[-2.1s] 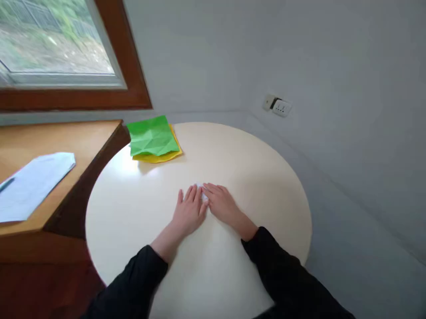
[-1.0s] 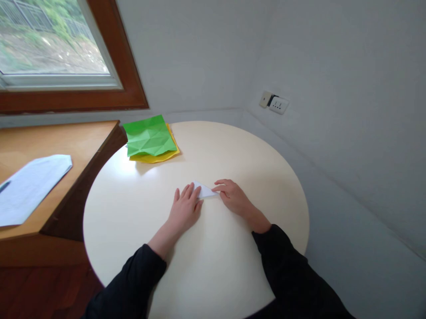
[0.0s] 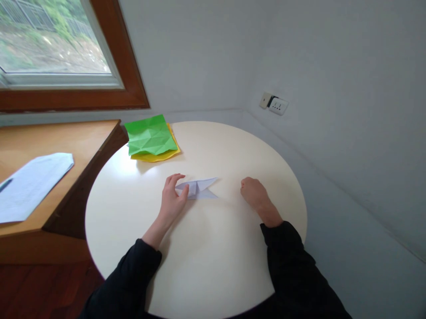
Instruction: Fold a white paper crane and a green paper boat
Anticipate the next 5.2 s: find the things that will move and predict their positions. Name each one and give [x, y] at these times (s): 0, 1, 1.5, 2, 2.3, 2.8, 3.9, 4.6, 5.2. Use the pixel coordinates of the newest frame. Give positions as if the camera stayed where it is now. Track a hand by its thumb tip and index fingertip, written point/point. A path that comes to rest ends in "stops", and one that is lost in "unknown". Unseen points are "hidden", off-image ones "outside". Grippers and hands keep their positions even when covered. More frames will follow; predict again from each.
white folded origami paper: [198, 189] [194, 186] [198, 187] [197, 180] [194, 177] [195, 173] [194, 179] [194, 178] [192, 175]
left hand: [186, 184]/[186, 178] [179, 183]/[182, 179] [182, 185]/[187, 181] [185, 183]/[186, 178] [184, 181]/[182, 173] [190, 178]/[187, 164] [174, 170]/[173, 165] [179, 173]/[175, 166] [175, 167]/[190, 168]
right hand: [244, 188]/[245, 190] [205, 189]/[198, 179] [206, 196]/[196, 171] [199, 189]/[195, 179] [199, 183]/[196, 176] [200, 179]/[198, 175] [211, 172]/[202, 170] [204, 179]/[200, 172] [194, 191]/[192, 172]

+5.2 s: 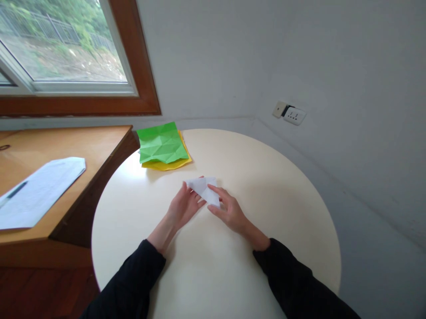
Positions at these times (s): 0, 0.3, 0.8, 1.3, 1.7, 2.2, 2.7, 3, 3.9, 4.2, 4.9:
white folded origami paper: [206, 189] [202, 192] [207, 202] [208, 202] [210, 203] [212, 200] [211, 201] [213, 203] [211, 205] [212, 206] [221, 211]
left hand: [188, 180]/[204, 181] [199, 186]/[203, 188] [207, 192]/[208, 199] [198, 186]/[195, 189] [195, 189]/[195, 193] [199, 201]/[200, 206] [205, 203]/[205, 198] [205, 205]/[207, 204] [203, 203]/[206, 207] [201, 202]/[204, 206] [202, 201]/[203, 203]
right hand: [208, 207]/[205, 185] [208, 205]/[203, 193] [214, 195]/[216, 199] [216, 193]/[218, 200] [215, 193]/[218, 193] [218, 198]/[213, 192] [214, 206]/[209, 202] [215, 207]/[209, 202] [216, 205]/[215, 209] [216, 204]/[216, 208] [214, 202]/[217, 206]

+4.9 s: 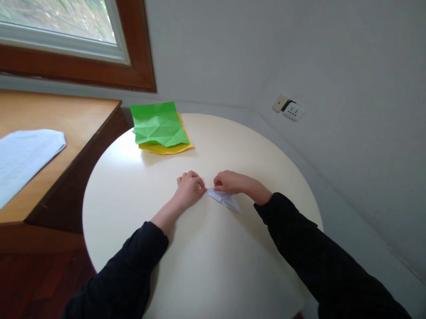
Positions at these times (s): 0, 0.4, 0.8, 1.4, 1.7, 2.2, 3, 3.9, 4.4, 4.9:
left hand: [203, 188]/[204, 190] [197, 183]/[198, 185] [207, 191]/[214, 188] [215, 196]/[215, 184] [212, 198]/[216, 194] [223, 205]/[223, 203] [222, 196]/[221, 198] [224, 197]/[218, 198] [223, 190]/[219, 197] [222, 189]/[223, 192]
right hand: [217, 189]/[219, 193] [217, 189]/[220, 193] [217, 189]/[220, 193] [221, 186]/[221, 189] [218, 198]/[217, 202] [232, 203]/[226, 206] [236, 201]/[232, 203] [238, 195]/[237, 197] [246, 189]/[243, 184] [227, 186]/[227, 183]

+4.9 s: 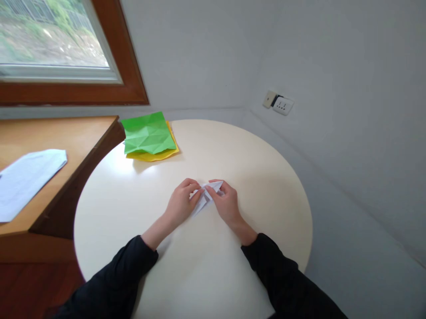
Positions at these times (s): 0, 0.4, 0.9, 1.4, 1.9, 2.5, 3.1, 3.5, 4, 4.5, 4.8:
white folded origami paper: [205, 196] [198, 191] [196, 192] [199, 193] [197, 190] [198, 183] [197, 179] [196, 177] [190, 179] [194, 182] [191, 189]
left hand: [201, 190]/[203, 193] [194, 187]/[195, 189] [187, 181]/[189, 186] [193, 185]/[191, 182] [193, 188]/[190, 180] [192, 184]/[187, 178] [190, 182]/[185, 177] [189, 179]/[183, 176] [185, 179]/[185, 175] [188, 184]/[190, 178] [190, 180]/[190, 183]
right hand: [207, 187]/[208, 184] [202, 186]/[202, 184] [204, 185]/[203, 186] [206, 184]/[207, 184] [201, 189]/[200, 188] [199, 193]/[190, 190] [199, 194]/[186, 188] [193, 201]/[183, 193] [203, 190]/[205, 191] [195, 198]/[203, 172] [197, 197]/[191, 186]

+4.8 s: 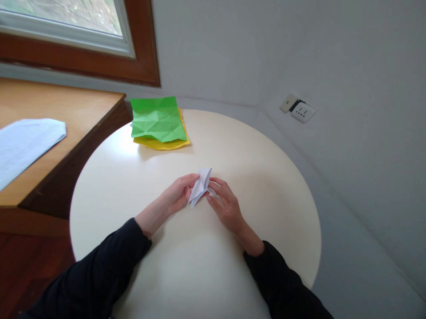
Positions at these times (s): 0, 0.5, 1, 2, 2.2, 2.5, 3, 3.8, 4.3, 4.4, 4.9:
white folded origami paper: [202, 187] [202, 192] [204, 204] [205, 208] [205, 207] [203, 209] [199, 210] [200, 213] [196, 213] [194, 214] [185, 218]
left hand: [203, 177]/[202, 180] [205, 184]/[199, 187] [209, 197]/[201, 199] [205, 197]/[200, 199] [199, 196]/[206, 189] [200, 216]/[197, 211] [191, 214]/[190, 215] [180, 209]/[179, 216] [176, 214]/[178, 217] [175, 215]/[178, 217] [171, 219]/[172, 225]
right hand: [208, 197]/[204, 184] [213, 201]/[204, 193] [214, 188]/[209, 198] [212, 202]/[211, 196] [213, 202]/[208, 194] [210, 207]/[200, 205] [202, 218]/[198, 211] [195, 204]/[195, 210] [193, 205]/[192, 210] [190, 206]/[188, 211] [184, 210]/[187, 217]

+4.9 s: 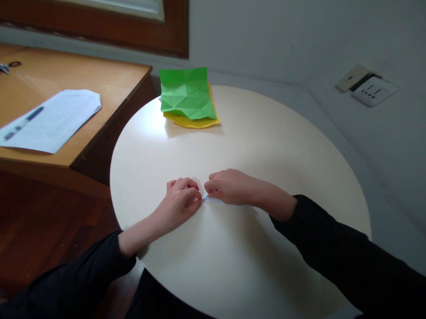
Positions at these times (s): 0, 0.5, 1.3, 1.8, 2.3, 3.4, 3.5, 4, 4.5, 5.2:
white folded origami paper: [213, 199] [212, 199] [212, 200] [212, 200] [213, 200] [224, 200] [225, 200] [224, 197] [222, 193] [218, 200]
left hand: [199, 198]/[199, 204] [197, 199]/[198, 202] [198, 201]/[199, 204] [198, 199]/[199, 204] [198, 202]/[198, 206] [200, 209]/[208, 201] [201, 210]/[210, 199] [204, 209]/[211, 203] [215, 200]/[220, 197] [223, 187]/[218, 190]
right hand: [213, 192]/[215, 199] [211, 192]/[213, 198] [209, 194]/[211, 198] [207, 193]/[210, 198] [207, 195]/[210, 198] [214, 191]/[214, 193] [213, 191]/[214, 193] [228, 189]/[229, 191] [228, 195]/[222, 196] [238, 191]/[236, 193]

